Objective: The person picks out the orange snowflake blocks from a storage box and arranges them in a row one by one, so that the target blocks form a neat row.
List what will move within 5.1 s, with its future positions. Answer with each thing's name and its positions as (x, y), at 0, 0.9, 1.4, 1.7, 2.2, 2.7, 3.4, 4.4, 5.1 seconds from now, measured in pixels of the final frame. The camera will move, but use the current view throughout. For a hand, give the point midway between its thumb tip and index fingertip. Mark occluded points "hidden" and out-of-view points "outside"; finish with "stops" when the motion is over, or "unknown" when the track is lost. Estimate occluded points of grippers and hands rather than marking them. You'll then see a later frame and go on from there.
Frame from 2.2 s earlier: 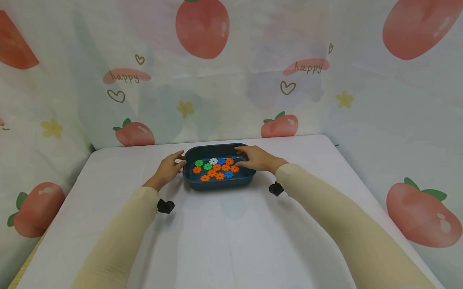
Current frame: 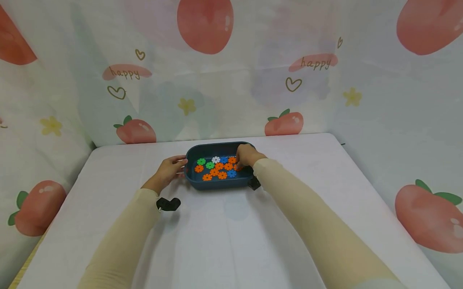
orange snowflake block: (237, 168) (235, 167) (236, 167) (238, 166) (241, 162) (245, 156) (259, 147) (272, 158) (271, 159)
right hand: (245, 166) (244, 167) (245, 166) (246, 165) (249, 160) (253, 153) (266, 145) (281, 156) (280, 156)

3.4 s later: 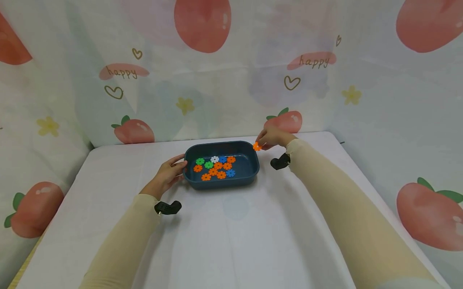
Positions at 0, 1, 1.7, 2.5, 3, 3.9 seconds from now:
orange snowflake block: (258, 146) (271, 157) stops
right hand: (265, 144) (280, 155) (279, 155) (248, 146) (240, 153) (238, 156)

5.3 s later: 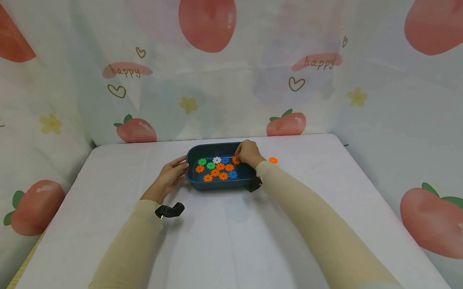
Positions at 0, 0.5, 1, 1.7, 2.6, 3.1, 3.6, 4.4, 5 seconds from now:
orange snowflake block: (236, 160) (243, 154) (251, 151) (269, 147) (283, 158) stops
right hand: (245, 157) (250, 151) (259, 148) (277, 144) (292, 155) (293, 156) (277, 148) (243, 157) (239, 162)

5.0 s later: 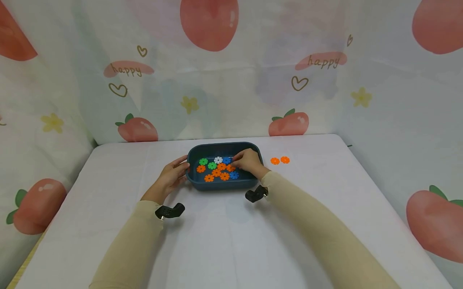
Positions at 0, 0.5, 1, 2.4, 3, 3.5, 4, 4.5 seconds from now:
orange snowflake block: (231, 168) (230, 168) (231, 168) (233, 166) (237, 162) (244, 160) (251, 159) (261, 156)
right hand: (240, 163) (239, 166) (240, 167) (240, 165) (244, 160) (252, 156) (260, 156) (270, 153)

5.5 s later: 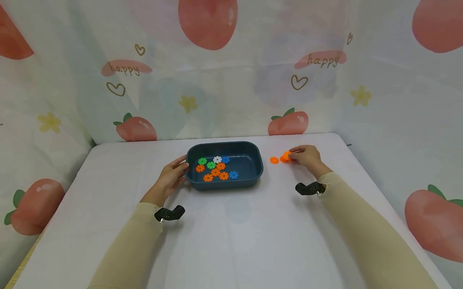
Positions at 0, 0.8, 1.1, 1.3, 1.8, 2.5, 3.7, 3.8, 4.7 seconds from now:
right hand: (297, 153) (303, 156) (299, 154) (289, 151) (257, 150) (233, 168) (232, 173) (231, 173) (234, 170)

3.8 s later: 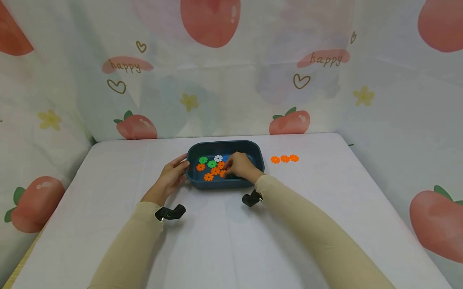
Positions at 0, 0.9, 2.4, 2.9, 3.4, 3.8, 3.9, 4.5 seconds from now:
orange snowflake block: (224, 173) (226, 172) (250, 157) (261, 153) (273, 150) (287, 151) (290, 151) (302, 156)
right hand: (232, 172) (235, 170) (259, 154) (270, 150) (282, 147) (296, 148) (300, 148) (312, 153)

